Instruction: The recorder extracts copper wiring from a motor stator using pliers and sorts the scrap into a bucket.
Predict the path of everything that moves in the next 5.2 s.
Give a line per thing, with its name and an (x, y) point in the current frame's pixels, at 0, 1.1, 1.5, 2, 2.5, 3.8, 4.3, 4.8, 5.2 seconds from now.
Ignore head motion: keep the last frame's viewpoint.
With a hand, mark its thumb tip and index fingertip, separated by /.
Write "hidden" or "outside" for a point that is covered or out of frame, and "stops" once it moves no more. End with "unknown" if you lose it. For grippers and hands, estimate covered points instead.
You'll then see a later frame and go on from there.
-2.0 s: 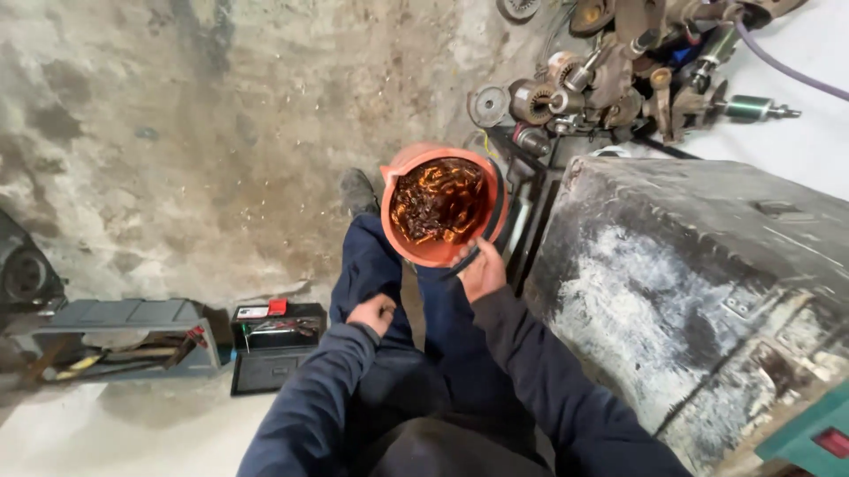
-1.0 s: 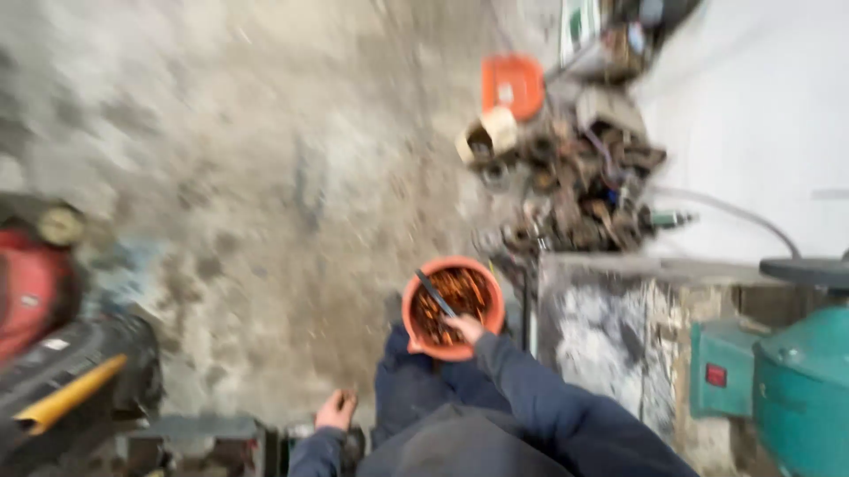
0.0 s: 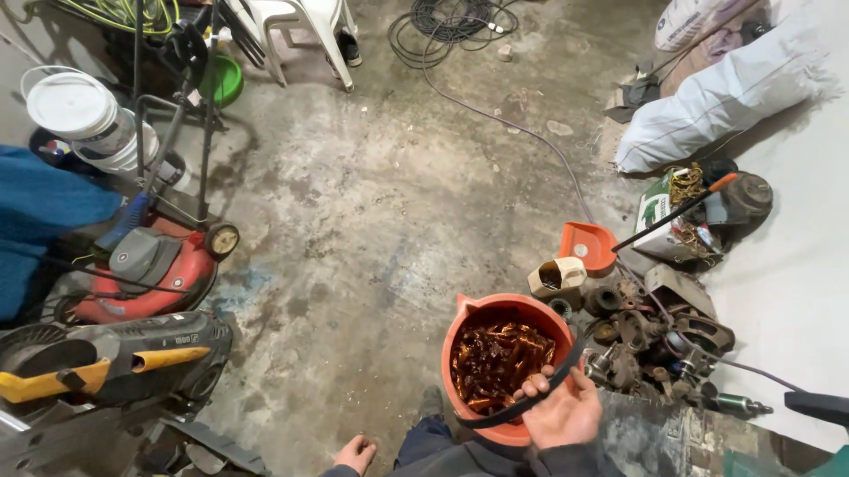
orange bucket of copper scrap: (509, 367) (454, 351) (503, 278) (541, 242) (585, 199) (496, 284) (483, 292) (473, 299) (465, 303)
left hand: (379, 443)/(374, 443) (356, 476)/(353, 473) outside outside outside outside outside outside outside
right hand: (573, 368)/(552, 374) (451, 338)/(467, 334) (488, 269)/(501, 260) unknown

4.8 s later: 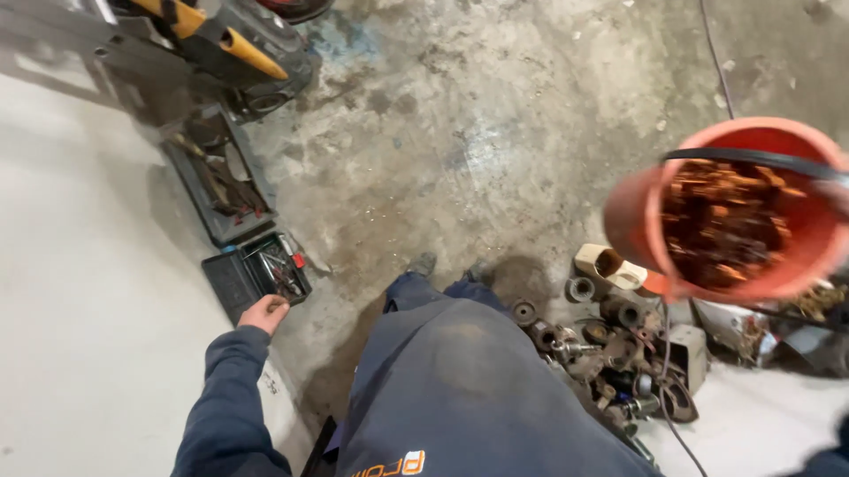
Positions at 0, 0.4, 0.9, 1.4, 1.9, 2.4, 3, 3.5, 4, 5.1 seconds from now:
orange bucket of copper scrap: (544, 230) (531, 227) (466, 235) (483, 242) stops
left hand: (288, 304)/(284, 299) (305, 351)/(303, 346) (310, 405)/(312, 402) (297, 345)/(299, 344) (351, 223)/(348, 225) (446, 309)/(446, 307) (429, 472)/(436, 471) outside outside outside

